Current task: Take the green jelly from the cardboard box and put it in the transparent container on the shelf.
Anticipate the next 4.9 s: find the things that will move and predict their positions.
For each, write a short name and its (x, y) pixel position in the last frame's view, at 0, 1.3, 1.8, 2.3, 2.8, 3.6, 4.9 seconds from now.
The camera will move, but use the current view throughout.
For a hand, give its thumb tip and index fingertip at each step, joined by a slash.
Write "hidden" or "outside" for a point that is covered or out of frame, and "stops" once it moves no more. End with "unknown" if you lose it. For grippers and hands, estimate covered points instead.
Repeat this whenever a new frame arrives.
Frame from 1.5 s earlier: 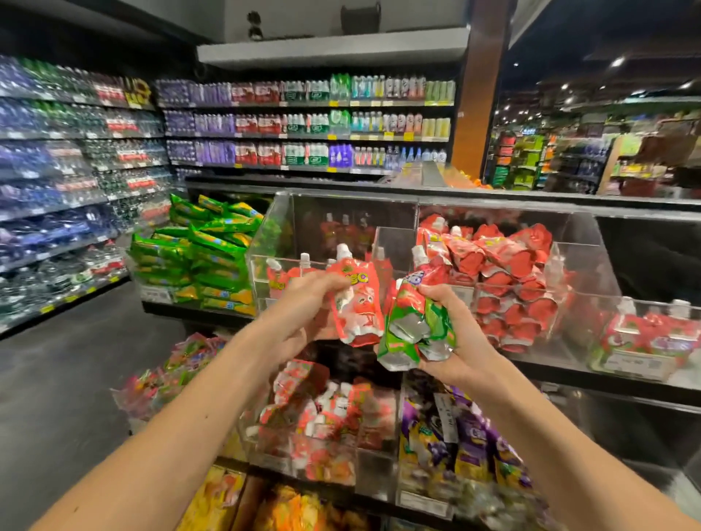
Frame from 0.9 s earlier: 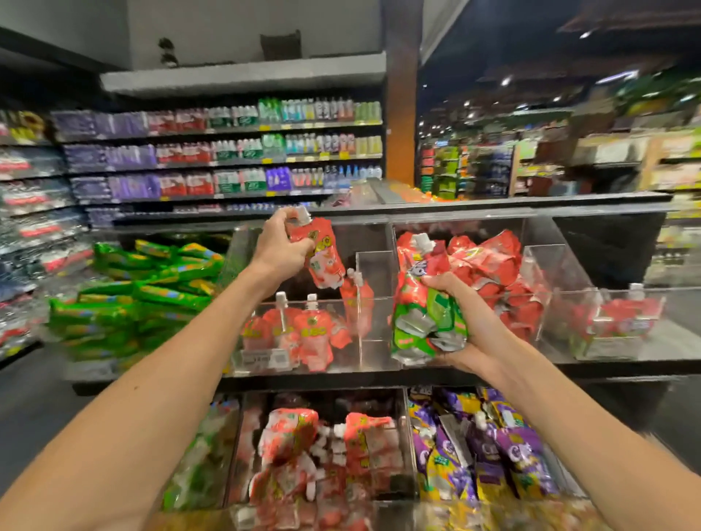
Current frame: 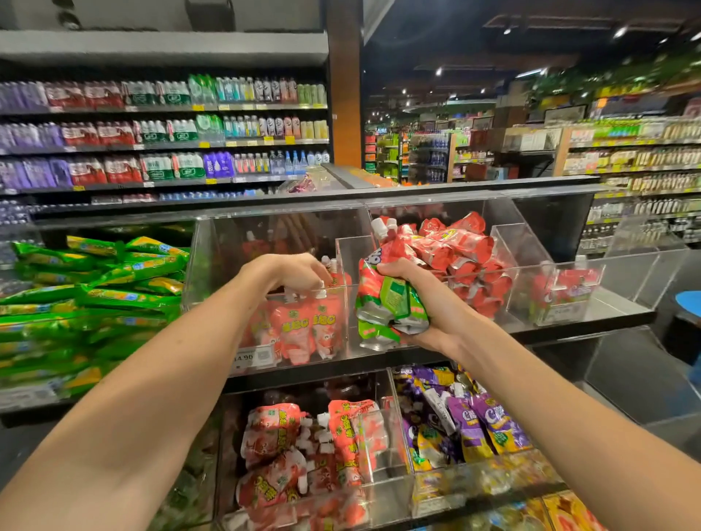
pink peach jelly pouch: (325, 320) (361, 319) hidden hidden hidden hidden hidden
red and green jelly pouch: (376, 307) (508, 215) (692, 207) (627, 210) (626, 212) (577, 234) (598, 248)
red and green jelly pouch: (389, 293) (544, 264) outside (673, 215) (650, 214) (668, 169) (675, 175)
red and green jelly pouch: (400, 296) (543, 270) outside (664, 220) (631, 219) (658, 180) (668, 186)
left hand: (309, 288)/(329, 284) (508, 224)/(499, 223) (682, 158)/(661, 200) (611, 200)/(581, 184) (605, 199)/(608, 203) (571, 232)/(557, 218) (646, 174)/(620, 182)
right hand: (374, 270)/(368, 282) (522, 221)/(530, 226) (673, 175)/(652, 184) (633, 195)/(626, 203) (600, 189)/(585, 198) (634, 155)/(643, 152) (637, 163)/(626, 162)

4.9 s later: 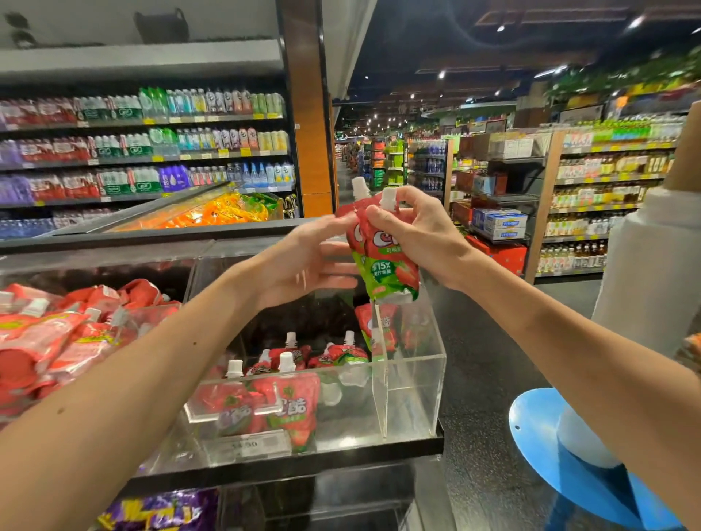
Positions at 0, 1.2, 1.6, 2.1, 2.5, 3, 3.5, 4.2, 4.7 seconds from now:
red and green jelly pouch: (369, 239) (374, 325) (392, 342) (392, 342) (392, 342) (392, 342) hidden hidden hidden
red and green jelly pouch: (389, 252) (415, 239) (406, 241) (331, 301) (337, 380) (340, 406) (343, 415) stops
left hand: (366, 229)/(368, 235) (365, 313)/(363, 315) (365, 319)/(368, 314) (327, 299)/(330, 275) (333, 365)/(319, 364) (333, 388)/(327, 397) (293, 337)/(306, 331) unknown
right hand: (366, 209)/(374, 203) (400, 187)/(416, 189) (393, 189)/(408, 188) (302, 252)/(320, 250) (338, 340)/(353, 340) (329, 366)/(345, 367) (329, 345)/(333, 349) unknown

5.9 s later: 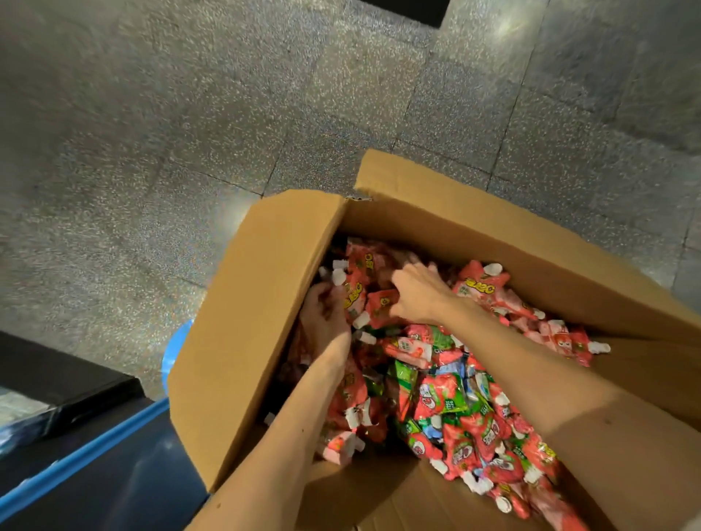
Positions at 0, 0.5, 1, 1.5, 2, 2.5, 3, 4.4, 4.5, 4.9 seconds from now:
pink peach jelly pouch: hidden (346, 391) (365, 402) (392, 424) hidden hidden hidden hidden hidden hidden
pink peach jelly pouch: (356, 290) (360, 315) (418, 329) (463, 359) outside hidden hidden hidden hidden hidden
pink peach jelly pouch: (381, 307) (387, 317) (422, 360) (467, 401) outside hidden hidden hidden hidden hidden
left hand: (336, 287)/(336, 289) (340, 288)/(343, 285) (367, 361)/(361, 350) (399, 370)/(380, 405) unknown
right hand: (390, 308)/(399, 294) (386, 328)/(401, 306) (419, 338)/(422, 329) (475, 362)/(482, 351) unknown

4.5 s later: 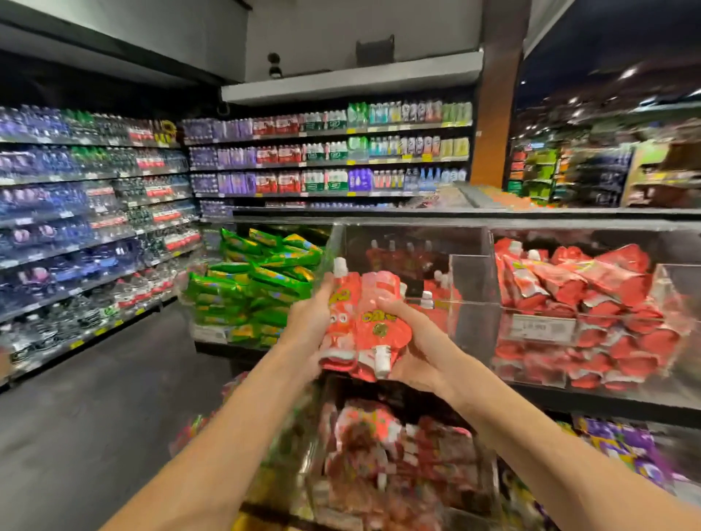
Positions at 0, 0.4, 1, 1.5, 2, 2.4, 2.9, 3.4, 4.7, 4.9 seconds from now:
pink peach jelly pouch: (341, 317) (343, 246) (361, 254) (360, 281) (357, 304) (352, 301) (352, 301) hidden hidden hidden
pink peach jelly pouch: (382, 334) (377, 271) (400, 238) (394, 258) (399, 261) (397, 262) (387, 254) (371, 270) (364, 296) hidden
pink peach jelly pouch: (381, 301) (392, 262) (403, 245) (406, 246) (405, 253) (404, 254) (398, 268) (400, 251) (384, 258) (394, 264)
pink peach jelly pouch: (387, 320) (394, 268) (408, 248) (411, 255) (411, 262) (408, 264) (402, 273) (409, 271) (408, 249) (407, 243)
left hand: (342, 270)/(356, 299) (343, 234)/(339, 239) (382, 244)/(390, 242) (373, 274)/(376, 269) (358, 293)/(363, 281) (363, 275)/(375, 271) (380, 248)/(398, 225) (365, 270)/(364, 263) (379, 255)/(382, 253) (390, 261)/(393, 259)
right hand: (374, 301)/(350, 312) (397, 246)/(376, 258) (408, 220)/(391, 237) (388, 236)/(401, 249) (397, 246)/(397, 259) (395, 242)/(393, 257) (390, 225)/(389, 261) (402, 241)/(402, 254) (402, 218)/(395, 237) (402, 217)/(397, 228)

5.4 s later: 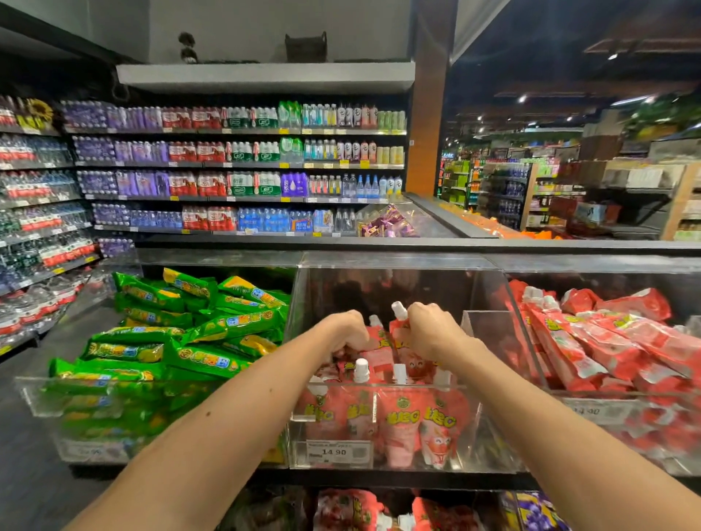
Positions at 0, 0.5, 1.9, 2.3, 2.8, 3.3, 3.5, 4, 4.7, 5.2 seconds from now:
pink peach jelly pouch: (407, 342) (415, 365) hidden hidden hidden hidden hidden hidden hidden hidden
left hand: (361, 340)/(354, 339) (371, 349)/(365, 337) outside unknown
right hand: (401, 331)/(409, 324) (410, 358)/(405, 336) outside unknown

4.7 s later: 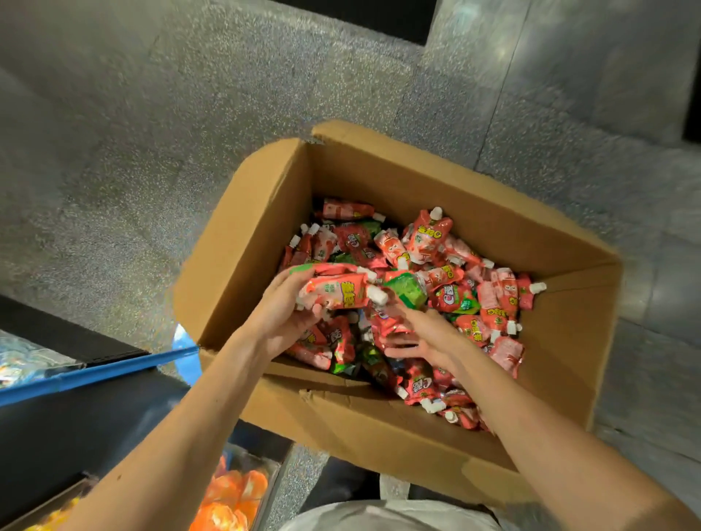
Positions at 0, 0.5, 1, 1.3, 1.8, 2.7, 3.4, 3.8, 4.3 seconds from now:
red and green jelly pouch: (326, 270) (197, 313) hidden hidden hidden hidden hidden hidden hidden
pink peach jelly pouch: (337, 291) (253, 284) outside hidden hidden hidden hidden hidden hidden
red and green jelly pouch: (396, 301) (328, 310) hidden hidden hidden hidden hidden hidden hidden
left hand: (318, 271)/(326, 272) (189, 311)/(206, 295) unknown
right hand: (380, 310)/(396, 309) (305, 339)/(307, 307) unknown

